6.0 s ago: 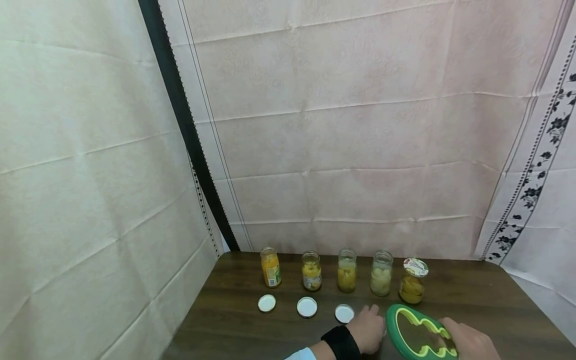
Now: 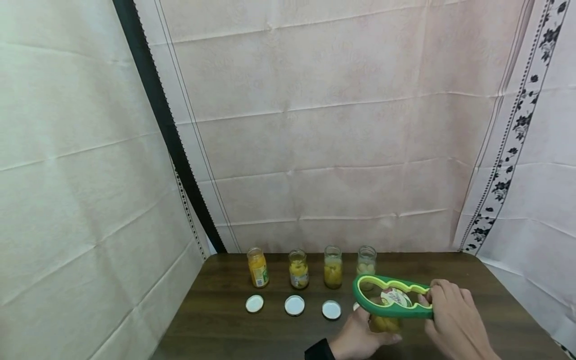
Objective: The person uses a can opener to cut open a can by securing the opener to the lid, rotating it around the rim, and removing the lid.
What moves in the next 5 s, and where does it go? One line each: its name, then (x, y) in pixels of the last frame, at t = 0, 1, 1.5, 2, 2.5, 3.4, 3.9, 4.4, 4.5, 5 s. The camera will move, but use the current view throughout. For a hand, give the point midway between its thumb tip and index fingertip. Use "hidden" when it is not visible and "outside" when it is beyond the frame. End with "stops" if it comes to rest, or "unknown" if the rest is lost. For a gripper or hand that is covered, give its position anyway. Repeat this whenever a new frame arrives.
green jar opener: (394, 298) (391, 302) (388, 308) (390, 316) (390, 324) (405, 307) (415, 308) (430, 319) (432, 322) (433, 327)
wide glass jar of yellow fruit: (387, 319) (384, 324) (380, 329) (387, 336) (387, 345) (382, 342) (378, 337) (384, 318) (386, 316) (399, 301)
printed metal jar lid: (396, 299) (396, 302) (392, 307) (396, 315) (395, 321) (409, 307) (418, 308) (433, 320) (435, 324) (436, 328)
left hand: (394, 316) (392, 319) (388, 323) (390, 332) (384, 337) (379, 341) (378, 339) (386, 320) (389, 317) (400, 307)
right hand: (425, 304) (429, 317) (418, 317) (413, 317) (412, 322) (430, 312) (439, 317) (452, 329) (453, 331) (452, 335)

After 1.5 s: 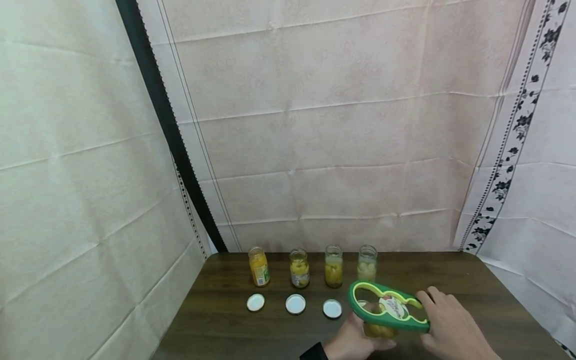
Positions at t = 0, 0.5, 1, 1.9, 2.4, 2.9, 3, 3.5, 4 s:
green jar opener: (389, 307) (391, 315) (391, 323) (406, 306) (415, 307) (431, 318) (432, 321) (434, 326) (432, 330)
wide glass jar of yellow fruit: (382, 327) (389, 334) (388, 343) (383, 340) (379, 336) (385, 316) (387, 315) (400, 300) (401, 286)
printed metal jar lid: (392, 306) (397, 314) (396, 320) (410, 306) (419, 307) (434, 319) (435, 322) (437, 327) (435, 331)
left hand: (389, 322) (391, 331) (385, 335) (380, 339) (379, 337) (387, 318) (390, 315) (401, 306) (404, 288)
right hand: (418, 316) (414, 315) (413, 321) (431, 311) (440, 316) (452, 328) (453, 330) (453, 334) (448, 338)

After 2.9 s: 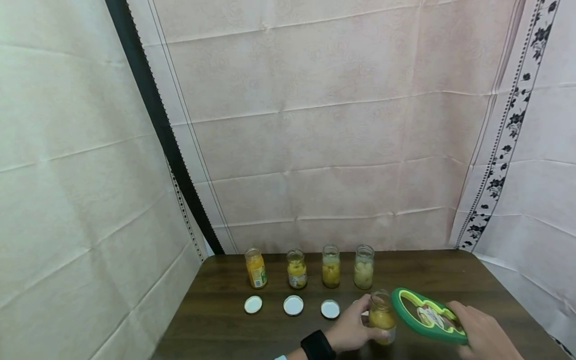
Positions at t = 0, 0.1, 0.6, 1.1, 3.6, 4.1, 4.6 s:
green jar opener: (428, 316) (430, 320) (432, 324) (430, 328) hidden (408, 331) (379, 335)
wide glass jar of yellow fruit: (383, 316) (385, 314) (397, 299) (398, 285) (396, 269) stops
printed metal jar lid: (431, 317) (433, 321) (434, 325) (433, 329) hidden (412, 332) (388, 340)
left hand: (384, 318) (387, 315) (398, 305) (401, 287) (362, 329) (367, 327) (379, 323)
right hand: (449, 325) (450, 328) (450, 332) (445, 336) unknown

